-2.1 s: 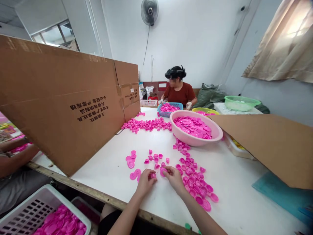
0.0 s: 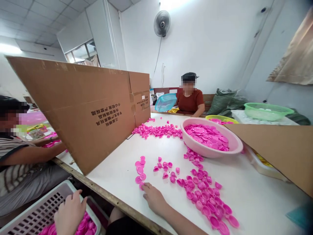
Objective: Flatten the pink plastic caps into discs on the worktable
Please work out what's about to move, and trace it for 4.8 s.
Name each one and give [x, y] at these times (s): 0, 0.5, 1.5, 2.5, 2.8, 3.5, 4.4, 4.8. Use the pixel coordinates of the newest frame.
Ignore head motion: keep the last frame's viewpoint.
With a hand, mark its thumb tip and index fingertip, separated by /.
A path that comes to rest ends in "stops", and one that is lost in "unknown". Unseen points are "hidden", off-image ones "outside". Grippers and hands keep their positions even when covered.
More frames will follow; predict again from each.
pink plastic disc: [142, 186] [165, 201] [158, 185] [161, 189] [150, 195] hidden hidden hidden
pink plastic disc: hidden hidden hidden hidden [137, 179] [169, 200] [177, 194] [170, 191]
pink plastic cap: hidden hidden hidden hidden hidden [165, 174] [158, 183] [155, 187]
left hand: [87, 194]/[84, 190] [161, 172]/[160, 165] [161, 189]/[158, 175] [158, 169]/[159, 168] [151, 174]/[151, 178] [164, 176]/[162, 167] [159, 189]/[165, 186] [157, 188]/[160, 183]
right hand: [146, 195]/[140, 188] [166, 208]/[163, 192] [159, 183]/[160, 181] [163, 187]/[164, 185] [152, 189]/[152, 191] [169, 202]/[165, 198] [178, 191]/[177, 187] [169, 187]/[169, 186]

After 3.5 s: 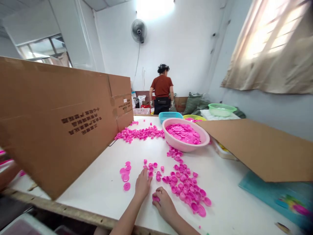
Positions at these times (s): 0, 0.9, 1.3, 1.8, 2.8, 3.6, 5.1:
pink plastic disc: [156, 198] [163, 191] [156, 189] [144, 190] hidden hidden hidden
pink plastic cap: [151, 174] [145, 185] [142, 190] [140, 192] hidden hidden hidden
left hand: [150, 177]/[147, 168] [146, 191]/[152, 186] [144, 190]/[147, 184] [144, 196]/[140, 186] [139, 179]/[140, 178] [128, 183]/[130, 190] [142, 186]/[141, 175]
right hand: [156, 201]/[152, 198] [163, 188]/[163, 184] [155, 186]/[156, 185] [144, 187]/[146, 186] [143, 194]/[141, 189] [132, 194]/[129, 198] [145, 180]/[144, 180]

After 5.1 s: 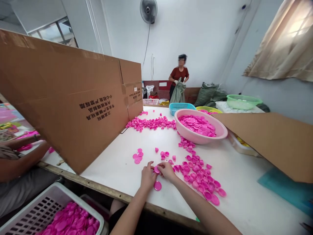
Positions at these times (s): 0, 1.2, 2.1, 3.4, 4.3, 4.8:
pink plastic disc: hidden [138, 159] [137, 163] [166, 166] [153, 170] hidden
left hand: [156, 172]/[154, 162] [152, 160]/[154, 159] [79, 197]/[75, 197] [152, 173]/[158, 168] [150, 160]/[149, 157] [149, 158]/[152, 155]
right hand: [159, 166]/[157, 166] [157, 171]/[161, 172] [141, 164]/[138, 166] [166, 162]/[166, 162] [152, 168]/[152, 166] [156, 170]/[155, 168]

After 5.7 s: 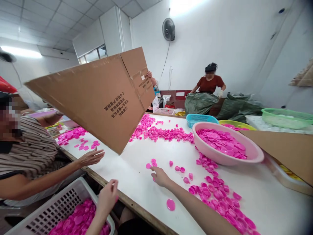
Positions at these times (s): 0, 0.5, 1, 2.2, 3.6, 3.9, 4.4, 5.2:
pink plastic disc: hidden [168, 185] [174, 191] stops
pink plastic disc: [148, 166] [148, 166] [148, 166] [148, 166] hidden [165, 180] stops
left hand: [117, 183]/[118, 185] [147, 177]/[149, 171] [170, 170]/[173, 167] [162, 175]/[160, 171] [108, 180]/[106, 181] [147, 173]/[149, 167] [167, 178]/[168, 175] [164, 181]/[161, 171]
right hand: [153, 174]/[150, 169] [172, 184]/[168, 184] [182, 196]/[178, 192] [162, 179]/[163, 177] [149, 173]/[146, 166] [166, 181]/[164, 180] [180, 182]/[178, 185] [166, 176]/[163, 174]

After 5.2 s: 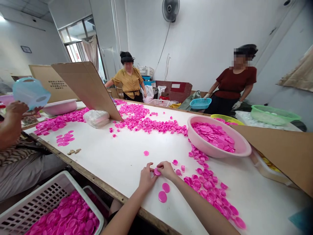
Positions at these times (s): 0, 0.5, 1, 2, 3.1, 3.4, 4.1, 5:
pink plastic disc: [157, 172] [156, 173] [158, 176] [144, 181] hidden hidden hidden hidden
pink plastic disc: [146, 153] [146, 153] [146, 153] [146, 153] [176, 189] [177, 188] [152, 173] [153, 174]
pink plastic cap: hidden hidden [176, 162] [176, 162] [168, 168] [149, 169] hidden hidden
left hand: [157, 175]/[154, 164] [157, 175]/[154, 165] [153, 164]/[153, 161] [144, 166]/[143, 168] [167, 170]/[170, 166] [149, 171]/[150, 164] [153, 176]/[152, 175] [151, 171]/[153, 170]
right hand: [159, 169]/[156, 168] [157, 170]/[157, 171] [158, 173]/[159, 174] [150, 166]/[149, 167] [177, 190]/[173, 189] [176, 188]/[173, 186] [153, 170]/[153, 171] [153, 171]/[154, 172]

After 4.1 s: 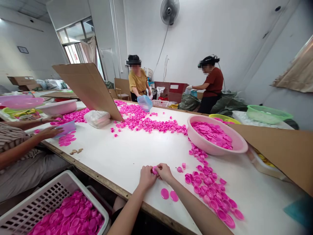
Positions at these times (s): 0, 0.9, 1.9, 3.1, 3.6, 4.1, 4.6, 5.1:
pink plastic disc: [174, 196] [174, 196] [174, 196] [188, 192] [174, 182] [163, 174] hidden hidden
pink plastic cap: [180, 170] [180, 170] [180, 170] hidden [162, 173] [157, 171] hidden hidden
left hand: [156, 173]/[154, 172] [154, 168]/[155, 167] [153, 160]/[153, 157] [180, 172]/[184, 169] [162, 177]/[162, 168] [164, 174]/[162, 166] [159, 164]/[159, 166] [157, 168]/[157, 159]
right hand: [156, 168]/[156, 169] [155, 168]/[157, 169] [157, 174]/[159, 173] [182, 193]/[180, 190] unknown

